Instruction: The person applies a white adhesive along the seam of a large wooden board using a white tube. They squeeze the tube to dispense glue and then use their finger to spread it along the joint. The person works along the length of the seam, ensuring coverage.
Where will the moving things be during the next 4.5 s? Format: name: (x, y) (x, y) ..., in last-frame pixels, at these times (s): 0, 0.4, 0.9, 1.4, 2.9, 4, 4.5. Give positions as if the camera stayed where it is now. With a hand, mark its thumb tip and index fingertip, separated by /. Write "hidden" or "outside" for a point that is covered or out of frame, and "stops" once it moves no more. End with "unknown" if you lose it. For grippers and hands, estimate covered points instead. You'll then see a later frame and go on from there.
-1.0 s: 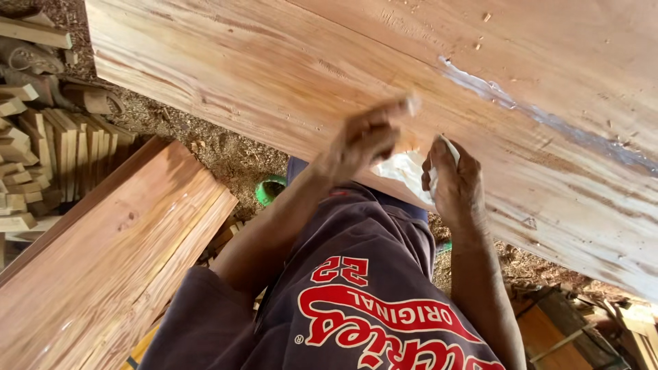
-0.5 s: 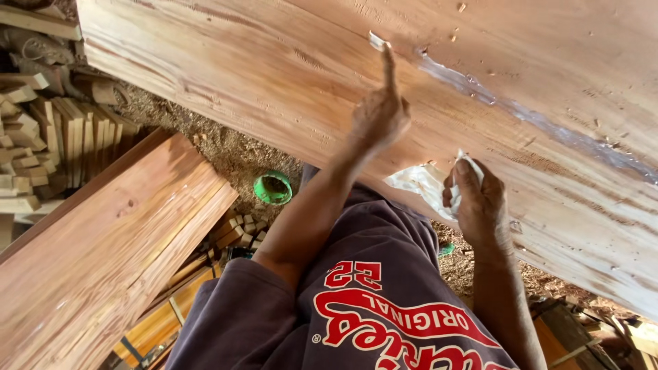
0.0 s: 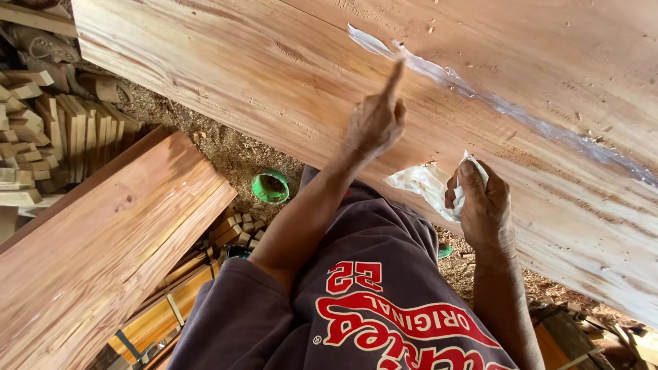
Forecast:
white plastic glue pouch: (446, 189) (444, 189) (436, 176) (382, 135) (367, 142) (373, 134) (383, 145)
left hand: (396, 102)/(392, 55) (374, 92)/(389, 51) (375, 101)/(383, 70) (365, 124)/(380, 87) (313, 54)/(307, 12) (341, 93)/(355, 69) (347, 71)/(334, 31)
right hand: (463, 162)/(449, 190) (464, 161)/(454, 187) (454, 140)/(444, 167) (379, 97)/(382, 140) (377, 113)/(375, 146) (379, 91)/(374, 121) (394, 111)/(389, 144)

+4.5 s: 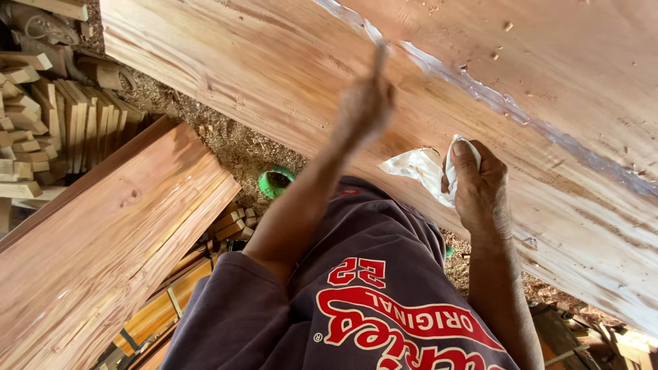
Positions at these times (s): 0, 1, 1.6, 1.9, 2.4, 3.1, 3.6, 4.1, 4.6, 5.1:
white plastic glue pouch: (438, 172) (449, 175) (453, 181) (456, 182) (465, 208) (500, 240) (479, 236) (501, 276) (579, 290) (501, 261)
left hand: (388, 84)/(378, 43) (388, 89)/(400, 51) (357, 71)/(361, 34) (361, 76)/(361, 31) (387, 103)/(392, 74) (470, 190)/(517, 166) (439, 198)/(436, 197) (482, 284)/(483, 261) (566, 301)/(569, 277) (488, 271)/(479, 252)
right hand: (455, 140)/(444, 170) (466, 149)/(456, 174) (475, 155)/(465, 178) (476, 156)/(467, 178) (483, 192)/(469, 207) (498, 235)/(484, 237) (513, 273)/(498, 270) (537, 270)/(547, 257) (569, 284)/(611, 282) (585, 298)/(564, 282)

